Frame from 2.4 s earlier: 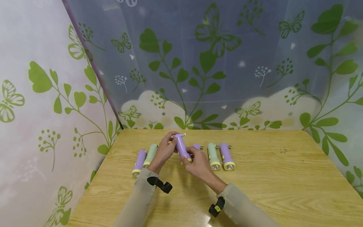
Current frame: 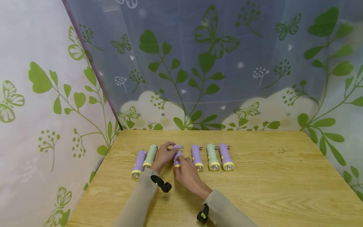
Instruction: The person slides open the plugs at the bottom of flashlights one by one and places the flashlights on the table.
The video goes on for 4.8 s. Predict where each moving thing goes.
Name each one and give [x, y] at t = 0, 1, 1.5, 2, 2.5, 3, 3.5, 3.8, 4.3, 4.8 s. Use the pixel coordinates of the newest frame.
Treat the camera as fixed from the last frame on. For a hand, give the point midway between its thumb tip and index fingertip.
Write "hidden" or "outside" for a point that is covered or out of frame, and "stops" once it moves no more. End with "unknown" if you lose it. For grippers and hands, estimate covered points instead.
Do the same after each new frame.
left hand: [178, 145] [179, 147] [180, 146] [180, 146] [180, 146] [180, 146] [177, 145] [172, 140] [151, 139] [136, 147]
right hand: [177, 160] [178, 161] [178, 161] [178, 162] [178, 162] [177, 161] [179, 156] [176, 151] [161, 148] [151, 156]

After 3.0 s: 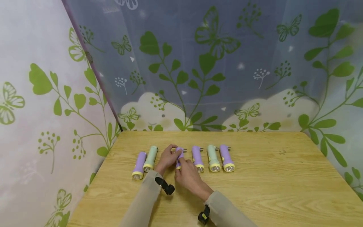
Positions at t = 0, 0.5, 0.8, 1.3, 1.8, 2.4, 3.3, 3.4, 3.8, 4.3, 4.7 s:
left hand: [180, 147] [178, 146] [172, 141] [151, 140] [136, 149] [135, 153] [138, 151] [138, 151] [141, 148] [143, 148] [144, 147]
right hand: [178, 162] [179, 157] [176, 152] [162, 149] [151, 157] [148, 162] [147, 161] [147, 162] [148, 162] stops

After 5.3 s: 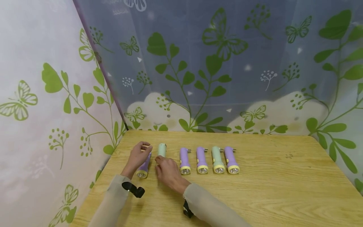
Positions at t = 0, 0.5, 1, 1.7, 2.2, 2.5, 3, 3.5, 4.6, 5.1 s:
mint green flashlight: [162, 153] [164, 150] [164, 151] [170, 152] stops
left hand: [153, 143] [160, 140] [164, 139] [170, 138] stops
right hand: [157, 160] [160, 159] [160, 161] [170, 159] stops

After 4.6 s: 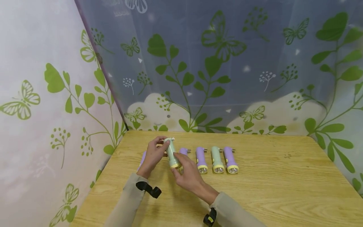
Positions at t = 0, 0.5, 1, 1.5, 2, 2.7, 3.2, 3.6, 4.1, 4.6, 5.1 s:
mint green flashlight: [171, 153] [171, 153] [170, 153] [169, 151] [167, 150] [168, 154] [169, 156] [168, 158] [169, 160] stops
left hand: [170, 138] [170, 139] [169, 138] [167, 136] [167, 138] [168, 140] [170, 145] [170, 148] stops
right hand: [173, 158] [172, 158] [172, 158] [171, 156] [167, 156] [168, 160] [168, 167] [167, 169] [168, 170] stops

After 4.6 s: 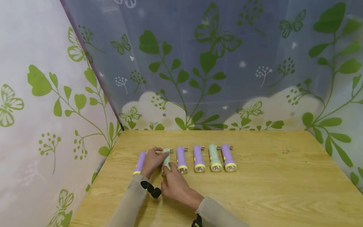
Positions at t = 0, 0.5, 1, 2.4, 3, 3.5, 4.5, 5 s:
purple flashlight: [140, 163] [140, 163] [140, 163] [141, 161] [141, 160] [145, 158] [149, 155] [151, 152]
left hand: [167, 150] [167, 150] [167, 149] [130, 153] [129, 157] [133, 156] [141, 150] [146, 143]
right hand: [165, 172] [166, 171] [166, 170] [136, 164] [137, 168] [142, 166] [147, 162] [149, 160]

